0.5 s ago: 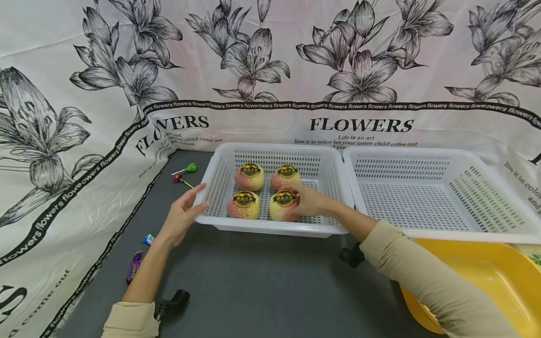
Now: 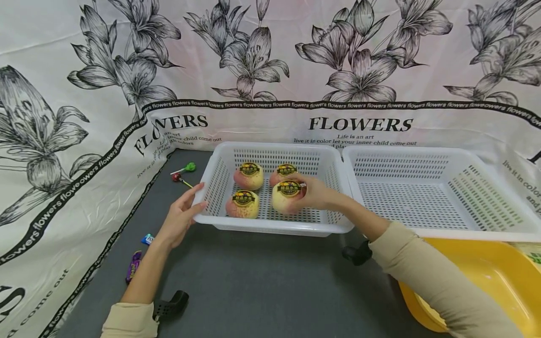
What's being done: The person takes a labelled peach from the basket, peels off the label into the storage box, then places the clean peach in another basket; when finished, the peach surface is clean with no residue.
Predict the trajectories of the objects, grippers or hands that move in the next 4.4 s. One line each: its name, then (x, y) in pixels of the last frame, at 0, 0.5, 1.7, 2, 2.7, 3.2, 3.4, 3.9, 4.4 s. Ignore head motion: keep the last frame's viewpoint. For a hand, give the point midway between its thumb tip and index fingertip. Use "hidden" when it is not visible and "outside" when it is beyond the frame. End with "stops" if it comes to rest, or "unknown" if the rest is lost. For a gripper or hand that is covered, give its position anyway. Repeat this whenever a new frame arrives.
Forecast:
yellow-pink peach: (288, 197) (304, 185) (307, 273) stops
round black-and-gold label: (289, 189) (309, 174) (310, 266) stops
left hand: (211, 192) (210, 192) (211, 191) (207, 187) (264, 207) (312, 257) (311, 261) (310, 265) (310, 266)
right hand: (289, 194) (307, 182) (308, 269) (308, 270) (309, 268) (309, 268) (309, 267) (333, 247) (329, 252)

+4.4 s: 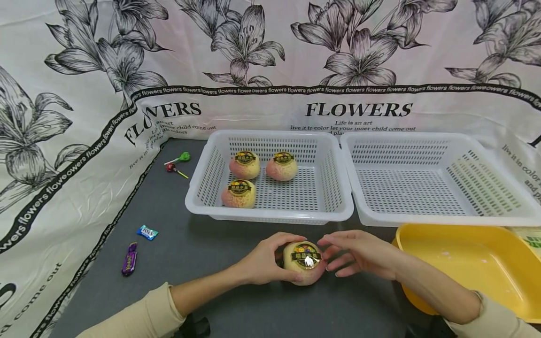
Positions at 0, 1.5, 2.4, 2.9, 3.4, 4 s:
round black-and-gold label: (306, 256) (307, 254) (349, 240) (406, 246) (422, 255) (419, 258)
right hand: (326, 241) (315, 245) (361, 234) (416, 242) (429, 250) (424, 253)

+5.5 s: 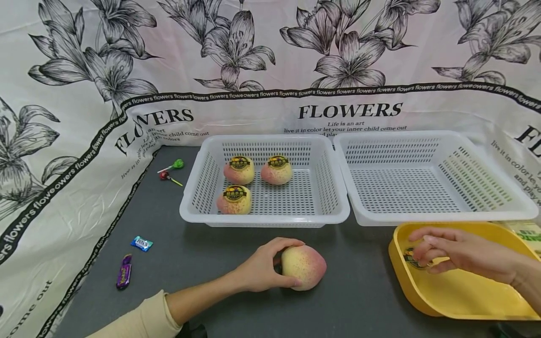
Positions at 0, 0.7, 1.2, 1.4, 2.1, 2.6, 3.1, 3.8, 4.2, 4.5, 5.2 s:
yellow-pink peach: (303, 268) (304, 268) (303, 268) (302, 268) (302, 267) (303, 267) (302, 266) (316, 258) (365, 193) (378, 167) (369, 172)
left hand: (306, 261) (306, 261) (306, 261) (305, 260) (246, 183) (196, 182) (199, 191) stops
right hand: (420, 240) (345, 239) (313, 252) (309, 256) (309, 255) (309, 255) (308, 256) (325, 246) (378, 184) (387, 159) (377, 161)

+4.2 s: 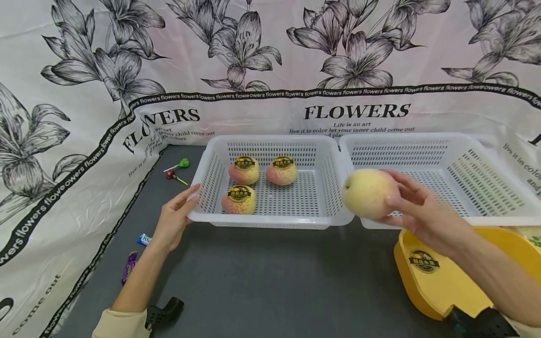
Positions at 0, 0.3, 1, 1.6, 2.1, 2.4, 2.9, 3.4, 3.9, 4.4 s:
yellow-pink peach: (370, 194) (384, 169) (375, 173) stops
right hand: (384, 186) (394, 160) (384, 162) (378, 163) (387, 162) (399, 169) (384, 160) (320, 168) (272, 182) (248, 189)

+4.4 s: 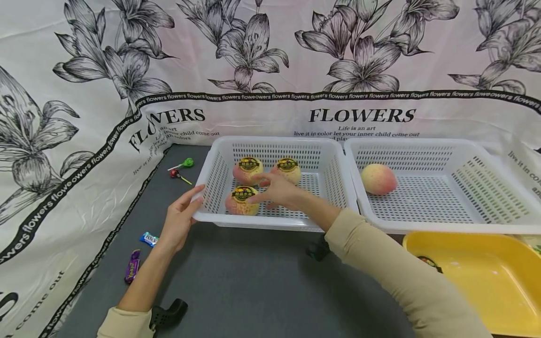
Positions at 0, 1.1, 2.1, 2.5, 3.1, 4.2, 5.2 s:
yellow-pink peach: (243, 201) (247, 192) (294, 240) (308, 268) (309, 277) stops
round black-and-gold label: (244, 193) (250, 184) (306, 229) (315, 262) (316, 272) stops
left hand: (208, 190) (208, 190) (209, 190) (209, 189) (202, 181) (310, 268) (314, 271)
right hand: (252, 190) (248, 187) (299, 230) (310, 262) (311, 272) (312, 272) (332, 253)

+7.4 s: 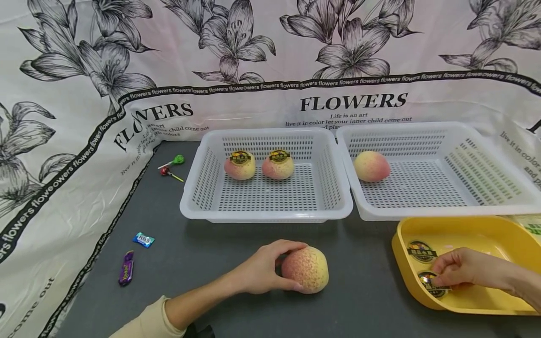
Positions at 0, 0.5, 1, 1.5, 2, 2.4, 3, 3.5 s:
left hand: (308, 264) (308, 264) (308, 264) (308, 265) (308, 265) (307, 265) (283, 222) (195, 169)

